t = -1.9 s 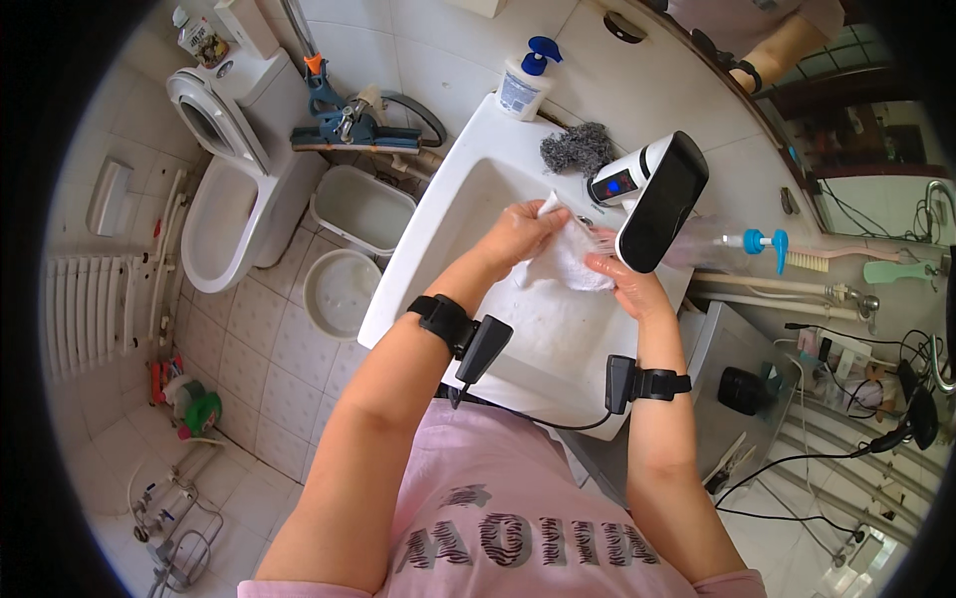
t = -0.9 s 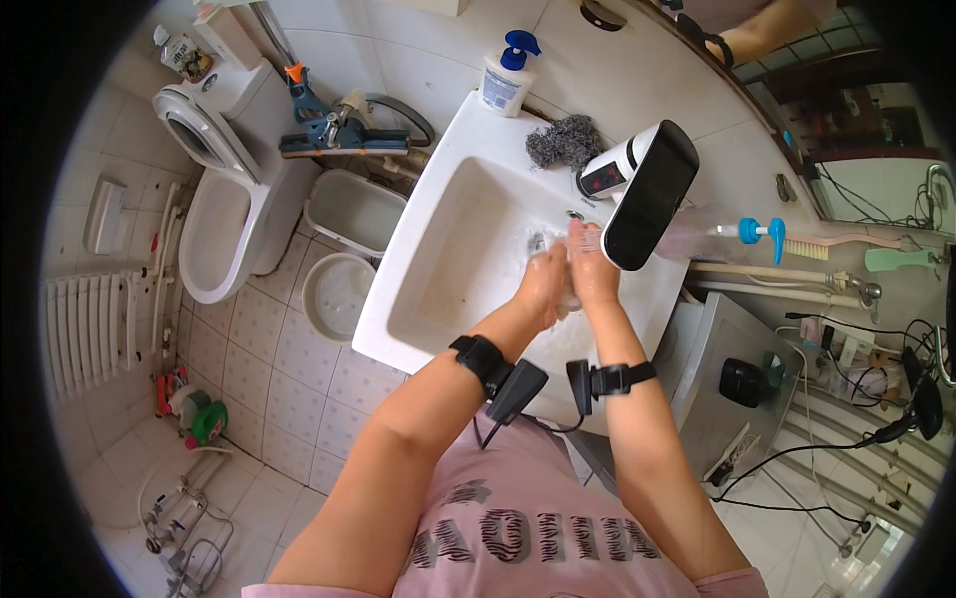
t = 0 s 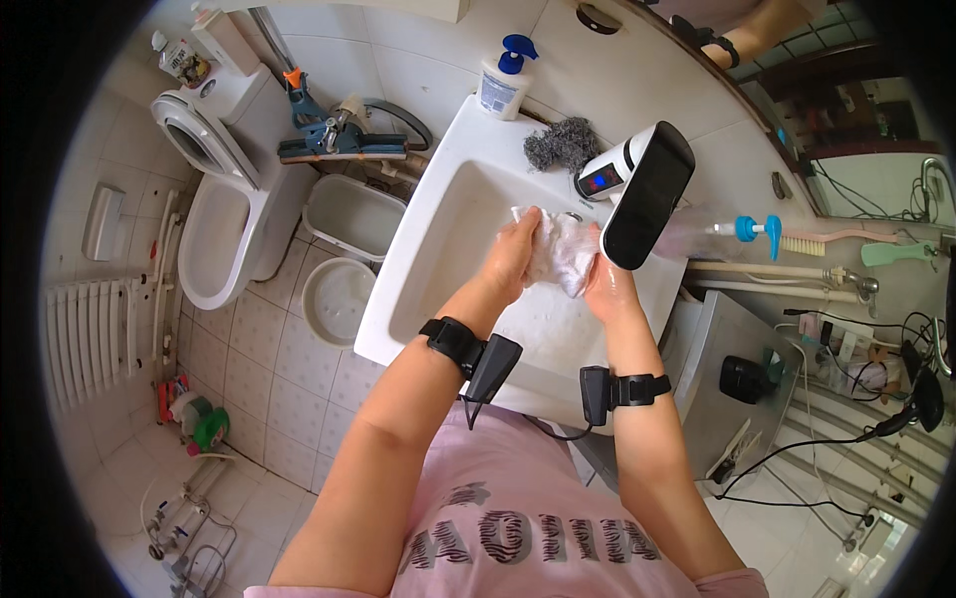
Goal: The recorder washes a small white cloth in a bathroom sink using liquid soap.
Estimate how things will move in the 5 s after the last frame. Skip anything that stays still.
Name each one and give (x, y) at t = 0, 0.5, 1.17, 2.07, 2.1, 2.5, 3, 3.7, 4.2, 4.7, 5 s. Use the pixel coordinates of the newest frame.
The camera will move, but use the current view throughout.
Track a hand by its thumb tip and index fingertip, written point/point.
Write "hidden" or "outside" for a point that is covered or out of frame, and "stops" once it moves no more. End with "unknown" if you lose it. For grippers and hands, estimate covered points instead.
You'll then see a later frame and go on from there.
small white cloth: (559, 251) (561, 269) (586, 264) (576, 266) (576, 262) (554, 242) (553, 233) (553, 280) (560, 268) (546, 245) (539, 245)
left hand: (536, 212)/(547, 225) (567, 237)/(571, 233) (588, 233)/(592, 248) (552, 227)/(545, 238) (544, 225)/(543, 238) (535, 219)/(561, 219) (515, 231)/(530, 230) (524, 228)/(547, 236) (538, 229)/(553, 241) (524, 266)/(501, 235) (505, 260)/(495, 236)
right hand: (601, 229)/(577, 222) (581, 256)/(579, 230) (593, 232)/(583, 225) (615, 254)/(605, 233) (619, 246)/(606, 229) (573, 262)/(571, 241) (584, 236)/(581, 225) (543, 284)/(537, 270) (567, 244)/(566, 253) (594, 228)/(579, 212) (588, 226)/(578, 213)

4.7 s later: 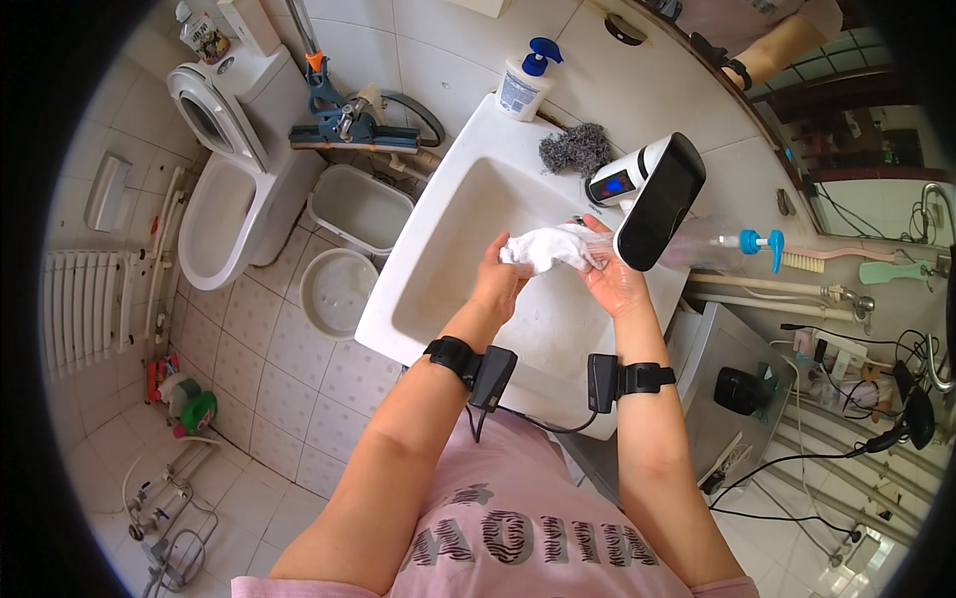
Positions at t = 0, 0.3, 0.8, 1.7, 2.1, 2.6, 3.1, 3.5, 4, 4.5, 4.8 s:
small white cloth: (553, 247) (546, 246) (548, 246) (551, 288) (573, 275) (583, 260) (567, 296) (567, 270) (592, 269) (571, 284) (571, 272)
left hand: (529, 266)/(507, 235) (511, 259)/(502, 235) (544, 248)/(528, 244) (559, 237)/(565, 250) (556, 238)/(568, 250) (548, 255)/(537, 230) (564, 244)/(577, 262) (555, 239)/(563, 252) (559, 243)/(570, 235) (560, 245)/(577, 252) (563, 241)/(578, 255)
right hand: (602, 232)/(587, 216) (596, 230)/(585, 217) (577, 242)/(577, 220) (555, 270)/(551, 272) (585, 249)/(578, 269) (618, 268)/(612, 251) (563, 271)/(564, 277) (578, 247)/(581, 249) (616, 274)/(619, 253) (563, 265)/(565, 265) (590, 246)/(592, 248)

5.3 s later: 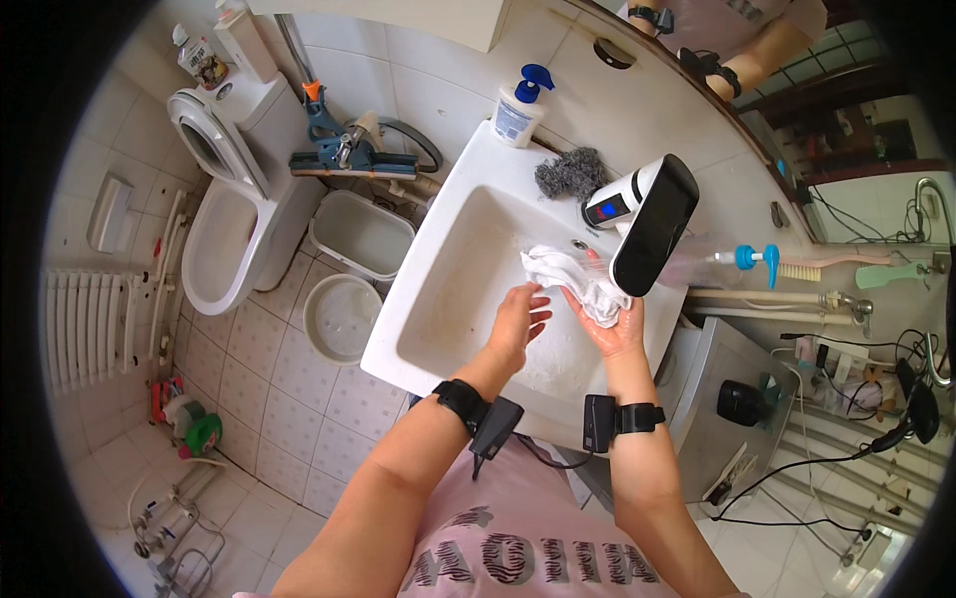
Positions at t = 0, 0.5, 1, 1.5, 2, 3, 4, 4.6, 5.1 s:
small white cloth: (578, 281) (577, 282) (564, 300) (561, 295) (539, 270) (560, 312) (562, 296) (557, 320) (530, 313)
left hand: (536, 283)/(547, 290) (533, 252)/(545, 246) (537, 250)/(553, 258) (548, 264)/(556, 275) (507, 284)/(497, 268) (561, 272)/(575, 283) (524, 264)/(532, 269) (555, 284)/(566, 299) (535, 269)/(542, 284)
right hand: (623, 268)/(596, 254) (598, 303)/(592, 278) (574, 291)/(569, 283) (577, 266)/(571, 274) (598, 253)/(581, 246) (557, 300)/(563, 297) (586, 299)/(574, 284) (584, 278)/(573, 290) (622, 234)/(604, 237)

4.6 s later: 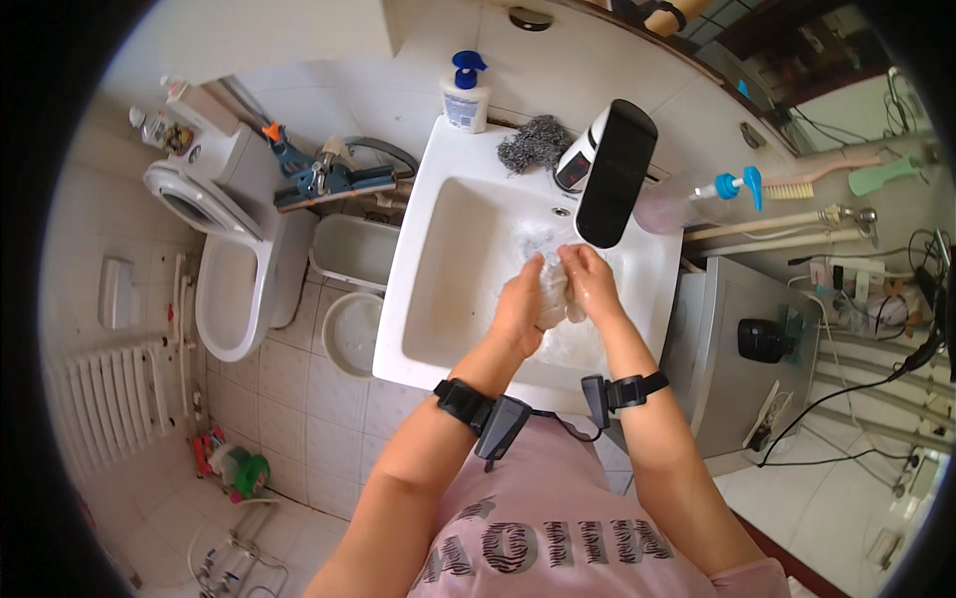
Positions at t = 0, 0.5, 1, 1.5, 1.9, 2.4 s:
small white cloth: (551, 290) (512, 288) (535, 295) (563, 305) (516, 297) (531, 282)
left hand: (539, 255)/(555, 268) (504, 245)/(519, 257) (512, 244)/(521, 246) (525, 339)/(561, 304) (500, 313)/(503, 292) (526, 318)/(520, 296)
right hand: (569, 244)/(564, 257) (597, 192)/(581, 198) (566, 269)/(516, 287) (554, 311)/(545, 309) (510, 318)/(518, 283) (542, 298)/(542, 285)

